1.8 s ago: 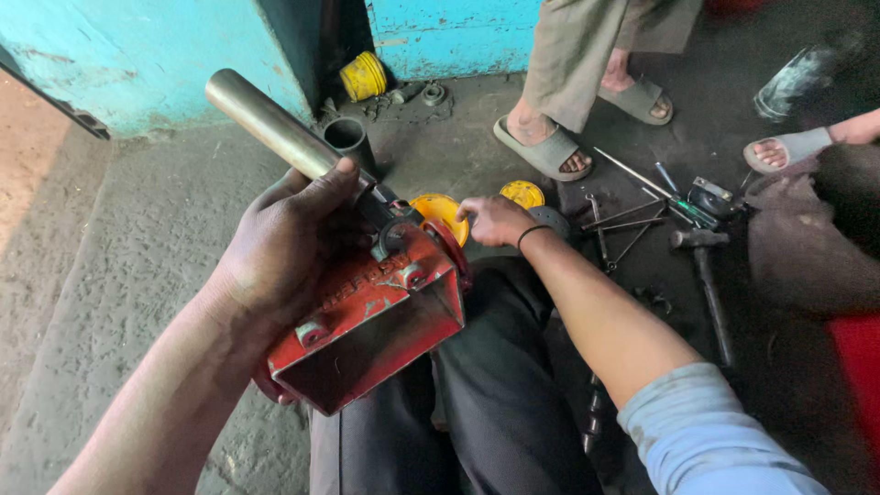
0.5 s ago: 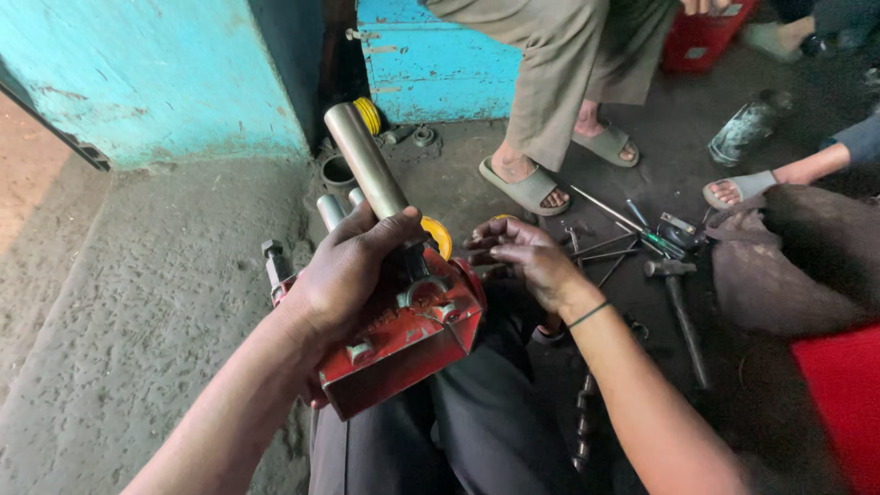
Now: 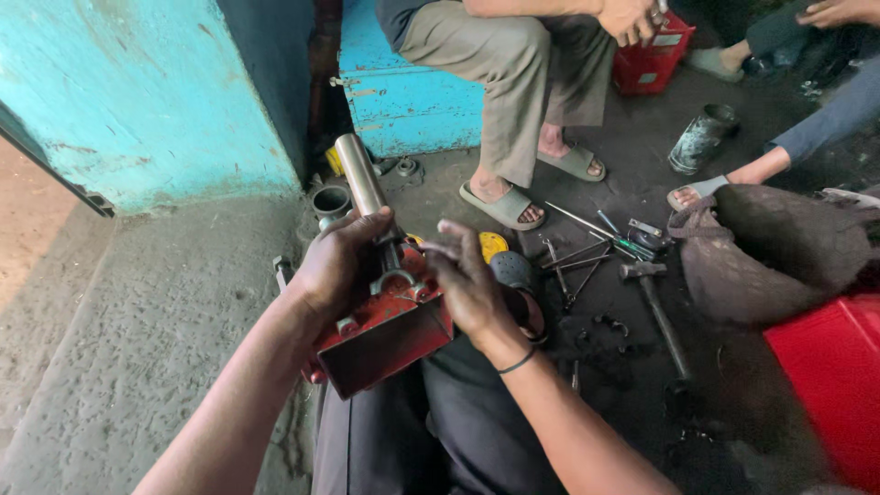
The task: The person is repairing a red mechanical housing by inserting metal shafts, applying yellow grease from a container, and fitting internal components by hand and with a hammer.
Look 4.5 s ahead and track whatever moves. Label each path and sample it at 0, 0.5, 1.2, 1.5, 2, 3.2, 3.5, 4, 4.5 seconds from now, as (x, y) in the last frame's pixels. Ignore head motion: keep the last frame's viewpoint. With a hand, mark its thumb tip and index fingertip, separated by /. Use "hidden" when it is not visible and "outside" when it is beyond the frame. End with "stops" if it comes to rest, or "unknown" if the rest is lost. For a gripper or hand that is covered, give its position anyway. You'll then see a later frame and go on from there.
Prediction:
red metal pump housing: (377, 325) (359, 337) stops
steel piston shaft with connecting rod: (369, 201) (373, 181) (391, 199) (421, 211) (475, 231) (472, 226) (476, 240) (468, 232) (464, 222)
left hand: (386, 211)/(393, 224) (384, 183)/(392, 204) (401, 219)/(405, 233) (426, 238)/(424, 258) (453, 259)/(436, 271) (452, 275)/(440, 257) (442, 271)/(435, 250) (441, 264)/(428, 244) (447, 261)/(439, 249)
right hand: (439, 251)/(438, 227) (431, 280)/(451, 233) (423, 293)/(469, 231) (491, 264)/(514, 205) (508, 282)/(522, 213) (478, 289)/(479, 214) (505, 260)/(525, 193) (519, 257)/(543, 187) (505, 242)/(509, 179)

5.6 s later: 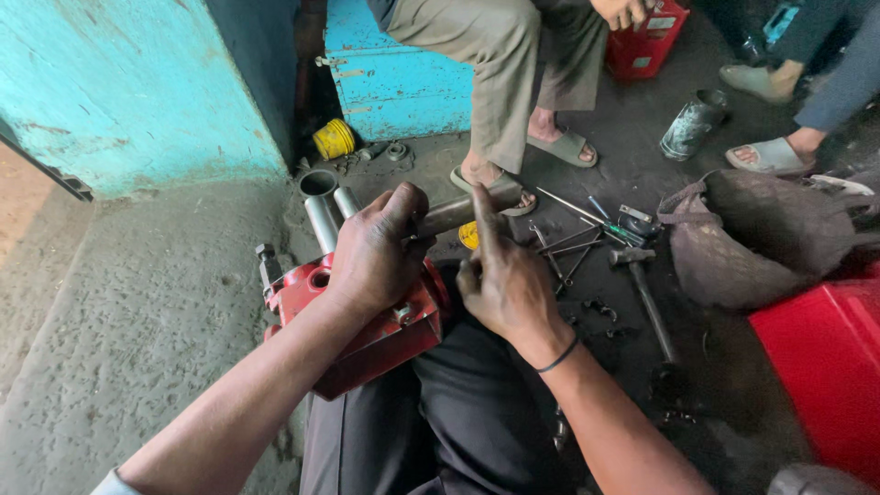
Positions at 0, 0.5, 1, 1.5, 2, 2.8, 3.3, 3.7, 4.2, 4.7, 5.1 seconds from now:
steel piston shaft with connecting rod: (454, 214) (465, 212) (478, 199) (459, 198) (468, 204) (493, 207) (494, 215) (479, 207) (473, 207) (464, 191) (463, 193)
left hand: (431, 238)/(417, 212) (431, 238)/(429, 211) (447, 216)/(440, 234) (448, 222)/(438, 242) (435, 214)/(447, 250) (458, 235)/(454, 218) (465, 267)/(460, 227) (458, 236)/(455, 221) (450, 231)/(446, 224) (420, 203)/(429, 211) (424, 205)/(424, 215)
right hand: (472, 264)/(486, 180) (470, 270)/(475, 188) (482, 260)/(475, 191) (481, 262)/(494, 186) (494, 238)/(502, 163) (517, 205)/(551, 155) (524, 209)/(552, 157) (522, 214)/(537, 164) (476, 246)/(487, 171) (484, 253)/(507, 178) (505, 224)/(516, 165)

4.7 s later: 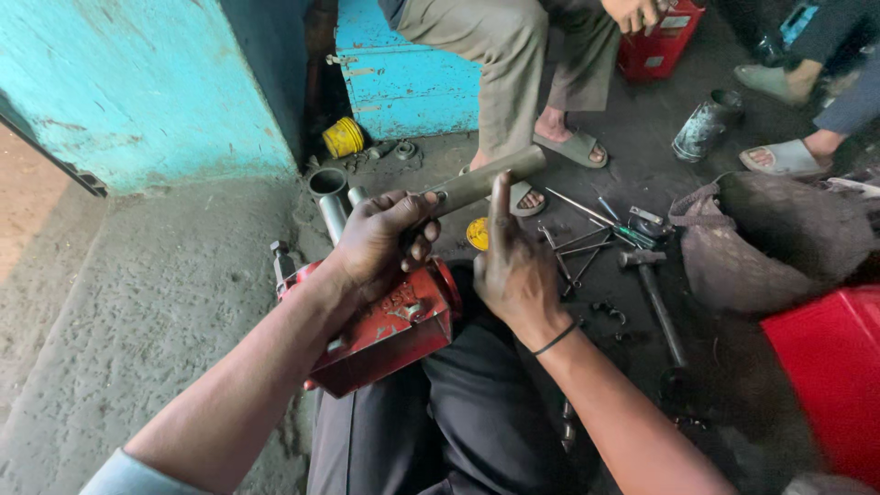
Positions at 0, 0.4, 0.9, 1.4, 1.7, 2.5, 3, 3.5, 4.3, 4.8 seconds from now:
red metal pump housing: (375, 320) (375, 320) (375, 320) (375, 320) (375, 320) (375, 320) (382, 295) (373, 296) (390, 286) (388, 283)
steel piston shaft with connecting rod: (470, 188) (469, 191) (470, 189) (462, 193) (463, 202) (469, 173) (567, 188) (581, 293) (390, 317) (389, 321)
left hand: (426, 200)/(435, 209) (430, 202)/(430, 213) (429, 203)/(432, 211) (428, 203)/(429, 211) (438, 210)/(431, 222) (428, 183)/(434, 202) (382, 212)/(335, 190) (348, 219)/(354, 228) (344, 192)/(343, 227) (353, 200)/(346, 232)
right hand: (489, 251)/(513, 176) (511, 223)/(523, 163) (529, 210)/(553, 153) (522, 227)/(507, 159) (476, 237)/(490, 161) (448, 188)/(438, 198) (555, 208)/(549, 201) (606, 311)/(598, 291) (388, 330)/(399, 312) (354, 340)/(362, 314)

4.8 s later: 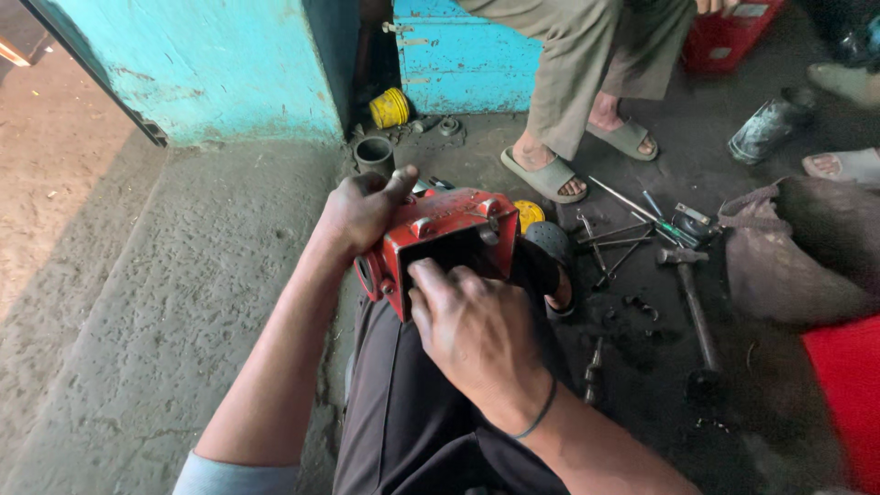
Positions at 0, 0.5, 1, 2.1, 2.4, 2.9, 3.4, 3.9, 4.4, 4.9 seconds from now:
red metal pump housing: (440, 247) (438, 249) (438, 250) (434, 249) (430, 250) (430, 251) (428, 247) stops
steel piston shaft with connecting rod: (442, 281) (439, 286) (437, 290) (437, 296) (429, 305) (426, 300) stops
left hand: (410, 167)/(399, 200) (417, 190)/(393, 193) (411, 190)/(388, 199) (410, 207)/(384, 206) (404, 205)/(383, 208) (401, 204)/(379, 209) (396, 209)/(376, 206) (394, 212)/(372, 205) (391, 215)/(372, 212) (387, 218)/(370, 209)
right hand: (409, 295)/(417, 272) (408, 297)/(417, 275) (421, 293)/(431, 276) (421, 317)/(428, 323) (409, 308)/(428, 309) (409, 303)/(430, 297) (406, 306)/(421, 315) (407, 308)/(434, 313) (416, 301)/(433, 298) (412, 301)/(419, 299)

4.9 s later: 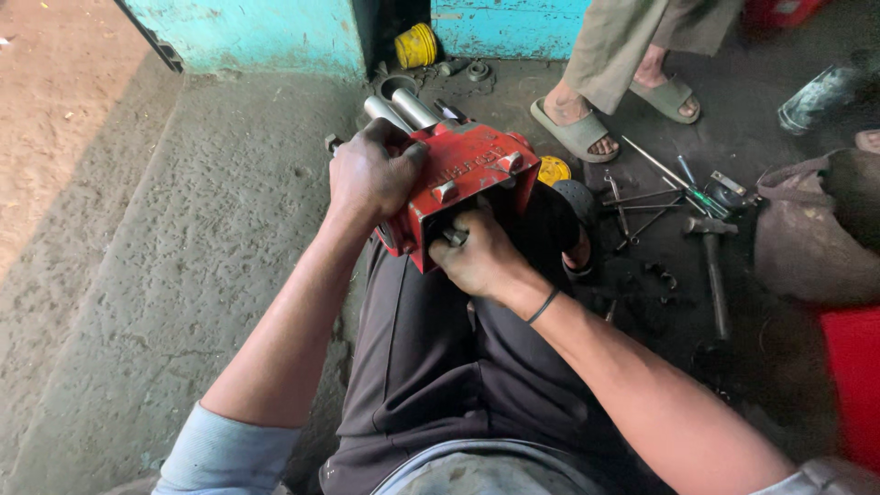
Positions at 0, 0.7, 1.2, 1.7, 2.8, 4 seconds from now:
left hand: (421, 150)/(402, 141) (427, 147)/(411, 142) (423, 150)/(413, 147) (429, 148)/(412, 150) (429, 143)/(411, 144) (423, 126)/(420, 132)
right hand: (437, 241)/(445, 240) (429, 210)/(428, 206) (412, 205)/(413, 209) (424, 221)/(428, 187) (419, 215)/(423, 180) (543, 161)/(550, 160)

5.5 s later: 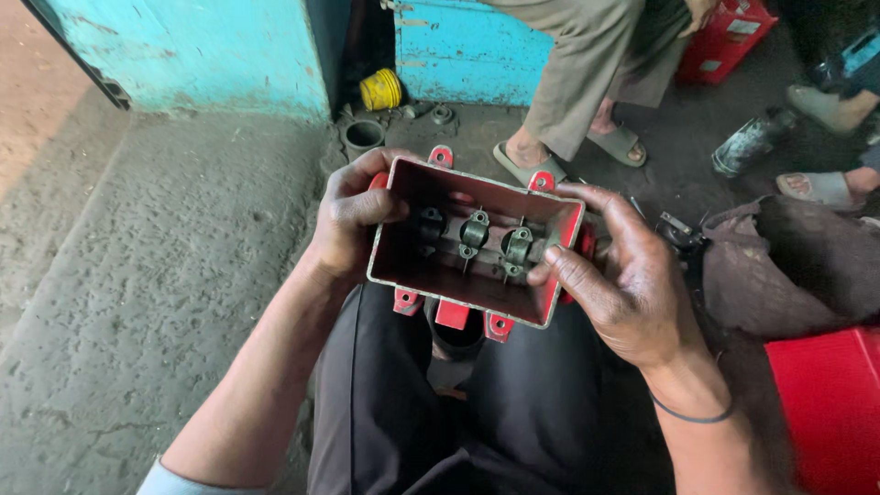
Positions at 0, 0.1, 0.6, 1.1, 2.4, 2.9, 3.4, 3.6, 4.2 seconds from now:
red metal pump housing: (476, 241) (478, 245) (453, 242) (462, 245) stops
left hand: (391, 212)/(421, 172) (400, 212)/(423, 180) (390, 221)/(400, 188) (406, 222)/(409, 195) stops
right hand: (552, 254)/(555, 194) (556, 263)/(562, 197) (460, 260)/(456, 224) (450, 263)/(470, 237) (451, 268)/(476, 245) (446, 273)/(454, 229) (435, 267)/(457, 247) (436, 258)/(438, 214) (436, 235)/(436, 223)

